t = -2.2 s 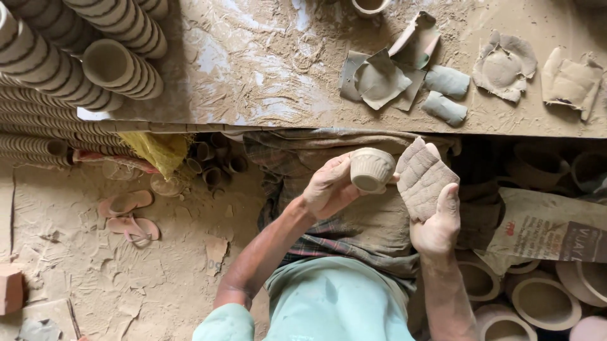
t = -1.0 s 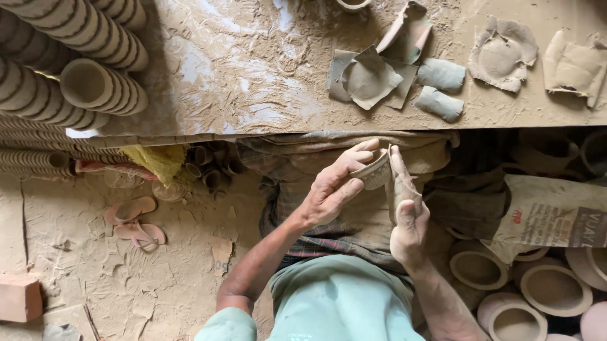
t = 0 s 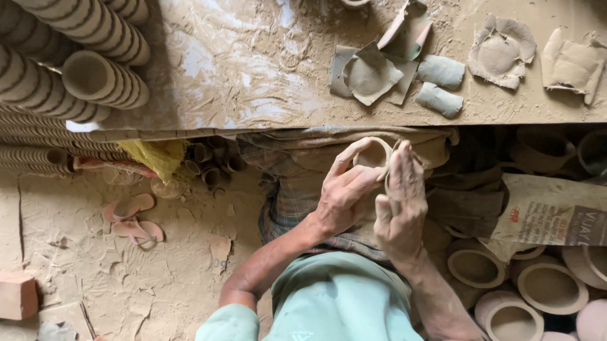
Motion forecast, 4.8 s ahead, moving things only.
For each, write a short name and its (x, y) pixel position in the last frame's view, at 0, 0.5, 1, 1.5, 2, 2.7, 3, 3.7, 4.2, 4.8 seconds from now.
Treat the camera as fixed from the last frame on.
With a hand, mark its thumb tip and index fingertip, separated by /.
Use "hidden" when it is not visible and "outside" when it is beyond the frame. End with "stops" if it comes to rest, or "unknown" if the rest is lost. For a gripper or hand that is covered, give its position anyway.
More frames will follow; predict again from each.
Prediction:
small ribbed clay cup: (373, 156) (368, 140) (383, 151) (373, 149) (376, 131) (370, 166) (369, 175) (366, 175) (368, 179) (362, 189)
creased pinkish sandpaper sheet: (389, 175) (403, 175) (418, 174) (394, 162) (406, 163) (419, 164) (410, 162) (410, 179) (408, 185) (408, 188)
left hand: (379, 183)/(385, 168) (380, 171)/(384, 155) (369, 163)/(381, 152) (381, 181)/(385, 164) (386, 167)/(387, 148) (350, 166)/(360, 167) (360, 190)/(355, 176) (347, 172)/(360, 155) (347, 175)/(364, 149) (364, 212)/(375, 166)
right hand: (381, 194)/(396, 153) (379, 184)/(395, 141) (428, 187)/(427, 139) (386, 176)/(400, 129) (381, 176)/(401, 126) (454, 160)/(427, 131) (446, 152)/(416, 131) (469, 181)/(426, 124) (424, 186)/(419, 158) (440, 151)/(414, 161)

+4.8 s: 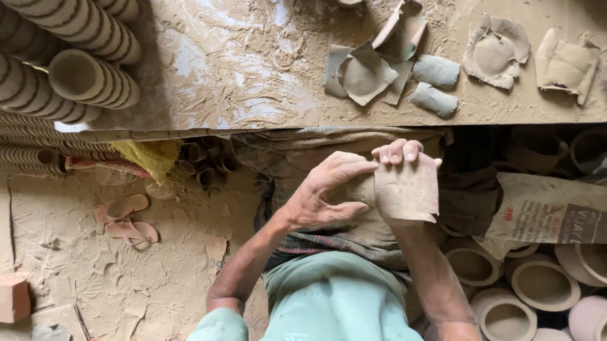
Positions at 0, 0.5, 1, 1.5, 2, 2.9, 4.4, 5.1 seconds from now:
small ribbed clay cup: (361, 189) (386, 188) (389, 187) (387, 188) (383, 184) hidden (383, 178) hidden
creased pinkish sandpaper sheet: (407, 188) (410, 198) (413, 194) (403, 198) (404, 181) (385, 201) (410, 178) (410, 177)
left hand: (363, 212)/(374, 165) (377, 213)/(388, 171) (390, 208)/(382, 169) (375, 173)/(381, 168) (383, 181)/(378, 171) (381, 169)/(382, 164) (387, 194)/(386, 158) (387, 202)/(393, 173)
right hand: (440, 150)/(414, 160) (431, 150)/(398, 164) (419, 144)/(396, 164) (430, 149)/(395, 162) (404, 123)/(362, 134) (382, 163)/(397, 152) (410, 123)/(379, 138) (395, 141)/(371, 152)

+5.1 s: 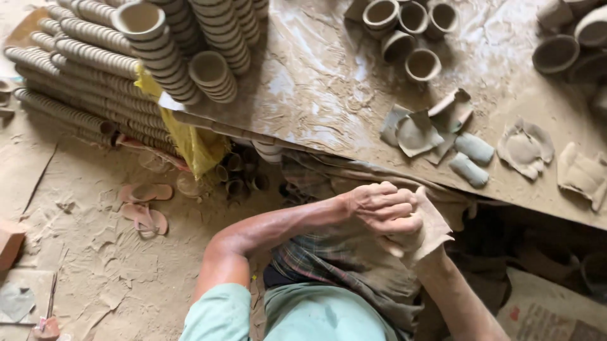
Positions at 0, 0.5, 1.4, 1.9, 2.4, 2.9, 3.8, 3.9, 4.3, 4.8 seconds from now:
small ribbed clay cup: hidden hidden (397, 207) (422, 224) hidden hidden (396, 205) (380, 187) (395, 205) (408, 208)
creased pinkish sandpaper sheet: (430, 225) (408, 221) (426, 223) (427, 238) (434, 228) (433, 226) (431, 223) (454, 212) (449, 224) (448, 226)
left hand: (408, 241)/(418, 216) (414, 203)/(413, 205) (395, 192)/(404, 194) (425, 223)/(419, 211) (420, 251)/(424, 212) (413, 224)/(419, 214) (393, 193)/(399, 190) (379, 172)/(378, 185) (381, 184)/(398, 197) (405, 200)/(411, 193)
right hand: (422, 191)/(398, 197) (453, 173)/(423, 179) (439, 185)/(425, 194) (472, 198)/(435, 190) (434, 181)/(399, 183) (445, 203)/(429, 194) (468, 196)/(435, 196) (494, 188)/(451, 195) (497, 192)/(463, 206) (486, 199)/(457, 206)

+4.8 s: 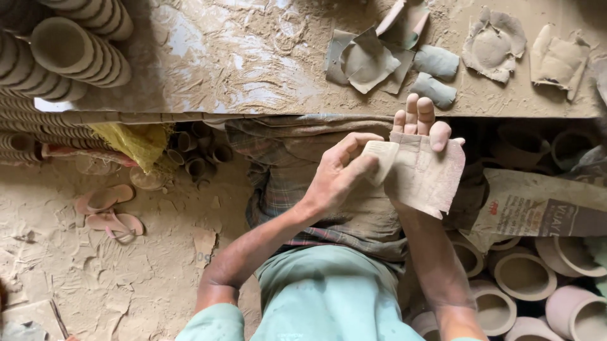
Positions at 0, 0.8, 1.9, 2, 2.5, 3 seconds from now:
small ribbed clay cup: (380, 162) (387, 171) (387, 170) (386, 169) (385, 168) (386, 175)
creased pinkish sandpaper sheet: (426, 173) (417, 168) (401, 175) (403, 179) (397, 170) (392, 170)
left hand: (374, 156)/(382, 143) (383, 172)/(385, 148) (391, 193)/(380, 144) (389, 193)/(380, 144) (384, 185)/(382, 149) (378, 195)/(380, 152)
right hand: (465, 135)/(434, 149) (445, 150)/(414, 132) (415, 172)/(400, 128) (415, 175)/(397, 130) (407, 176)/(407, 129) (398, 179)/(384, 146)

